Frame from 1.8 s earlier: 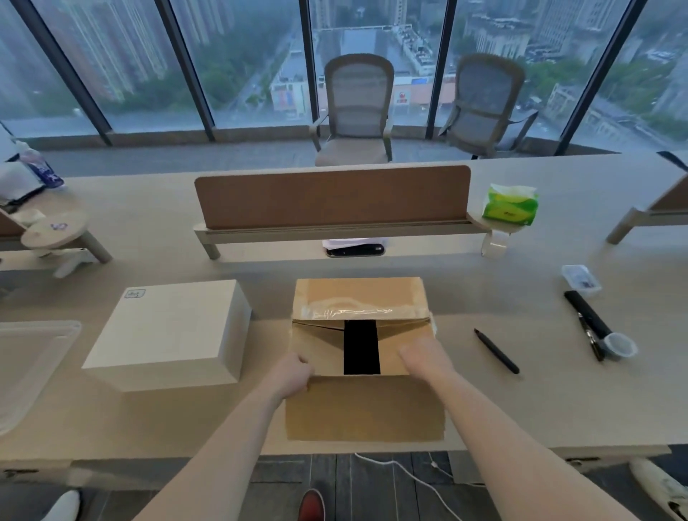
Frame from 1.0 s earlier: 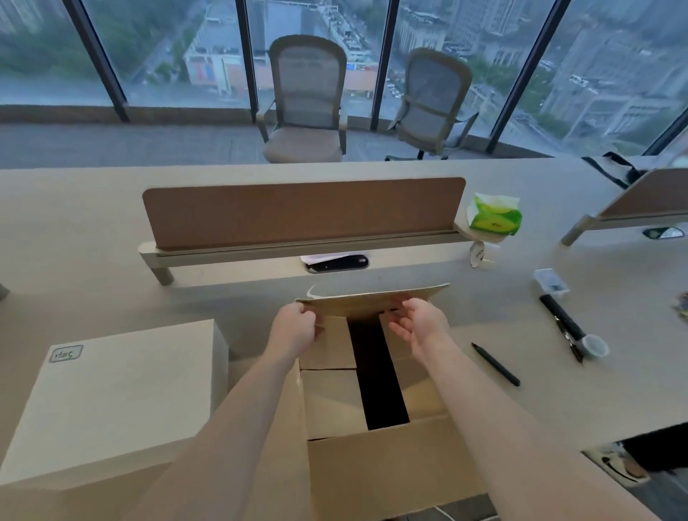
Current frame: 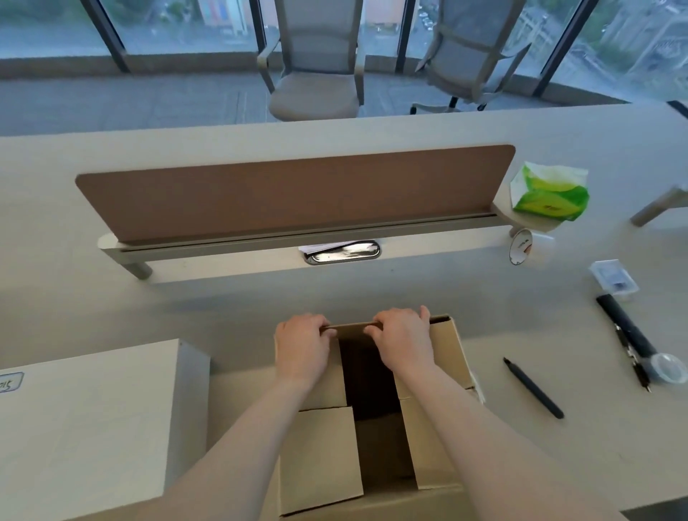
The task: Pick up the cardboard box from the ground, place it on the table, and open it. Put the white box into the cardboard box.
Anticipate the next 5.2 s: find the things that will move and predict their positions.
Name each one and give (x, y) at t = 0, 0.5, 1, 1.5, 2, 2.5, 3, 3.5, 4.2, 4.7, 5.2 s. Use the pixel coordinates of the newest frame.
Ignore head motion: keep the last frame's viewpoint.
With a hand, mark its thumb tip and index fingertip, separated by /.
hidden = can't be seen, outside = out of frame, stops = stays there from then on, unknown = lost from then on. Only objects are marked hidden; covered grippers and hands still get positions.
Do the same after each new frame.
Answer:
brown cardboard box: (374, 414) (375, 424) (376, 417) (381, 430) (387, 429) (377, 417) (380, 416) (379, 398) stops
white box with label: (97, 430) (97, 430) (97, 430) (97, 430) (97, 430) (97, 430) (97, 430) (97, 430) (102, 431) (128, 416) (114, 410)
left hand: (333, 323)/(331, 327) (352, 368)/(361, 361) (348, 427)/(346, 420) (359, 414)/(355, 407) (280, 455)/(276, 441) (278, 426)/(275, 406) (281, 429)/(272, 398) outside/(216, 493) outside outside outside
right hand: (368, 320)/(374, 325) (393, 371)/(387, 358) (409, 440)/(401, 421) (425, 431)/(426, 418) (502, 408)/(500, 389) (481, 395)/(477, 377) (481, 390)/(481, 387) (394, 440)/(395, 406) (114, 465)/(147, 423) (121, 444)/(140, 422) (103, 441)/(143, 402)

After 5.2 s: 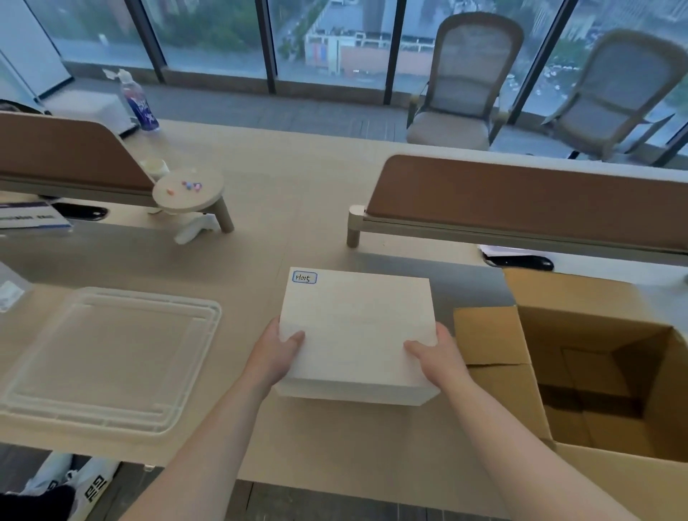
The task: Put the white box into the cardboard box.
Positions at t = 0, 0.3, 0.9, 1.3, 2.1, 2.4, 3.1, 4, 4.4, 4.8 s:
brown cardboard box: (597, 387) (597, 387) (597, 387) (597, 387) (597, 387) (597, 387) (597, 387) (617, 442) (606, 434) (613, 436)
white box with label: (358, 334) (385, 283) (595, 312) (651, 354) (595, 374) (584, 375) (586, 379) (583, 365) stops
left hand: (301, 331)/(297, 320) (329, 278)/(325, 269) (571, 303)/(562, 290) (670, 354)/(616, 333) (589, 386)/(578, 380) (567, 389)/(557, 377) (587, 398)/(555, 378) (620, 444)/(571, 441) (581, 433)/(556, 437) (594, 456)/(595, 458)
right hand: (407, 342)/(422, 324) (454, 293)/(462, 280) outside outside outside outside outside outside outside outside

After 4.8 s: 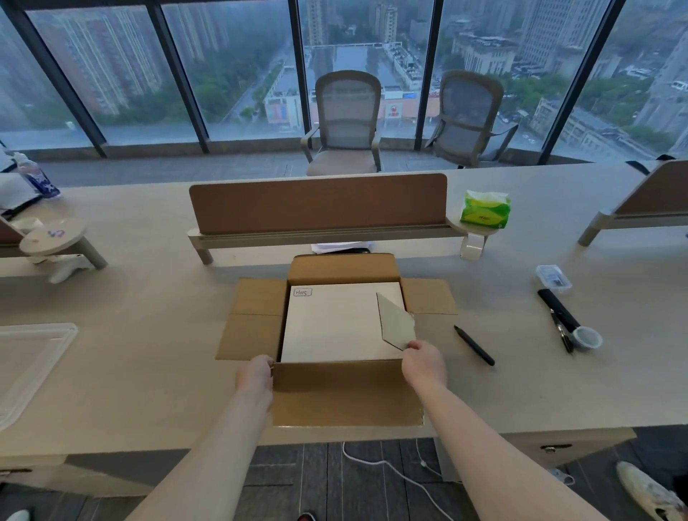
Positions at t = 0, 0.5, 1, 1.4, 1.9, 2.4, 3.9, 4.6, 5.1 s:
brown cardboard box: (344, 363) (346, 347) (346, 343) (347, 340) (345, 340) (345, 330) (347, 322) (348, 321) (347, 330)
left hand: (274, 364)/(275, 366) (280, 352)/(288, 345) (301, 338)/(308, 317) (301, 328)/(305, 311) (292, 341)/(290, 330) (276, 348)/(279, 365) (292, 268)/(294, 272) (298, 252)/(284, 253) (289, 276)/(294, 282)
right hand: (413, 352)/(409, 341) (409, 347)/(403, 358) (411, 314)/(416, 319) (394, 322)/(397, 309) (399, 339)/(402, 329) (422, 346)/(423, 362) (381, 281)/(387, 279) (383, 251)/(397, 251) (392, 276)/(403, 271)

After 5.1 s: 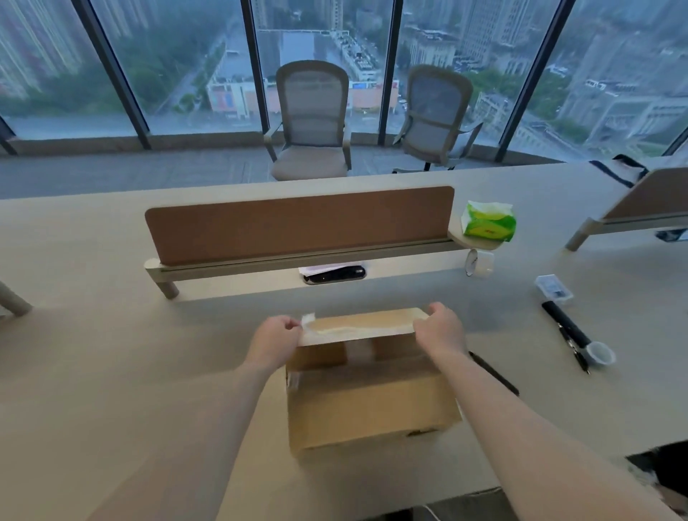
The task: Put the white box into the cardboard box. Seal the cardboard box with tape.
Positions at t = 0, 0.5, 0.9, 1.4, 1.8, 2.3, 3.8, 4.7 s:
roll of clear tape: (479, 263) (479, 263) (479, 263) (479, 263) (479, 263) (479, 263) (485, 265) (405, 299)
left hand: (296, 328)/(303, 334) (322, 345)/(326, 328) (334, 369)/(332, 353) (362, 328)/(361, 327) (438, 286)/(439, 292) (473, 246)/(473, 249) (487, 248)/(484, 247) (374, 291)/(374, 290)
right hand: (422, 319)/(429, 308) (389, 373)/(386, 357) (388, 372)/(389, 352) (404, 342)/(409, 334) (471, 292)/(469, 298) (502, 248)/(502, 254) (487, 248)/(485, 248) (394, 274)/(405, 288)

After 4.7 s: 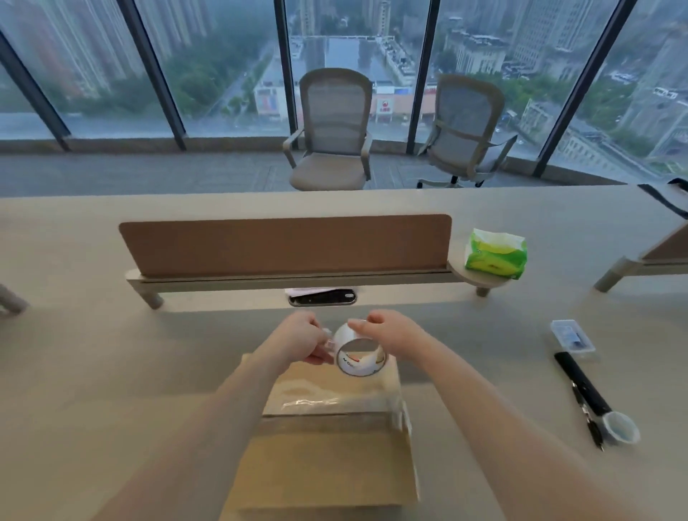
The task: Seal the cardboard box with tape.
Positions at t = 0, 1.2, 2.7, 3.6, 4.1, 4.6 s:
roll of clear tape: (360, 350) (252, 414) (240, 419) (275, 421) (309, 419) (330, 428)
left hand: (326, 337)/(325, 337) (212, 410)/(210, 414) (204, 440)/(218, 418) (227, 435)/(241, 410) (225, 429)/(234, 385) (245, 442)/(234, 394)
right hand: (348, 321)/(361, 337) (241, 382)/(253, 391) (219, 383)/(231, 400) (245, 384)/(277, 407) (290, 400)/(317, 406) (297, 398)/(335, 409)

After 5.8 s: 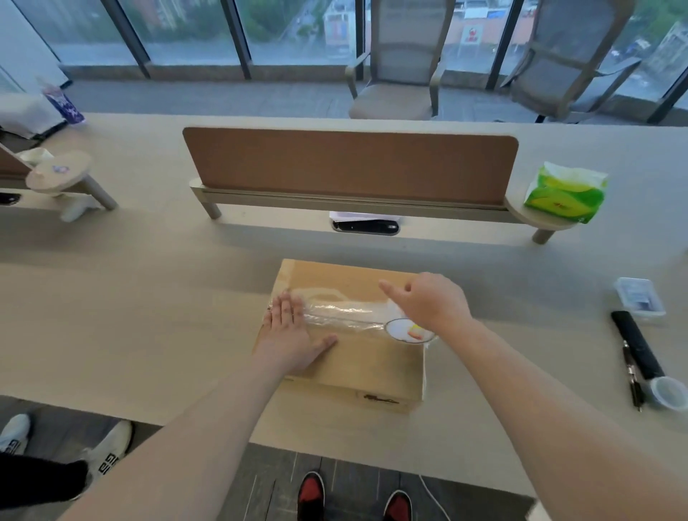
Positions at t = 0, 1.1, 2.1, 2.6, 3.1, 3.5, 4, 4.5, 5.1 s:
brown cardboard box: (349, 333) (358, 330) (360, 330) (372, 324) (377, 322) (376, 326) stops
roll of clear tape: (410, 325) (450, 337) (460, 348) (455, 350) (450, 353) (453, 355) (448, 355) (451, 353) (449, 348)
left hand: (334, 331)/(292, 294) (394, 346)/(353, 302) (398, 342)/(382, 300) (433, 355)/(429, 320) (433, 357)/(436, 323) (431, 358)/(435, 325) (437, 354)/(433, 335) (487, 319)/(477, 323) (466, 334)/(447, 328)
right hand: (382, 279)/(416, 308) (433, 302)/(456, 324) (440, 319)/(467, 335) (433, 325)/(454, 346) (434, 329)/(446, 344) (440, 337)/(442, 346) (447, 334)/(441, 331) (514, 371)/(512, 368) (502, 382)/(498, 379)

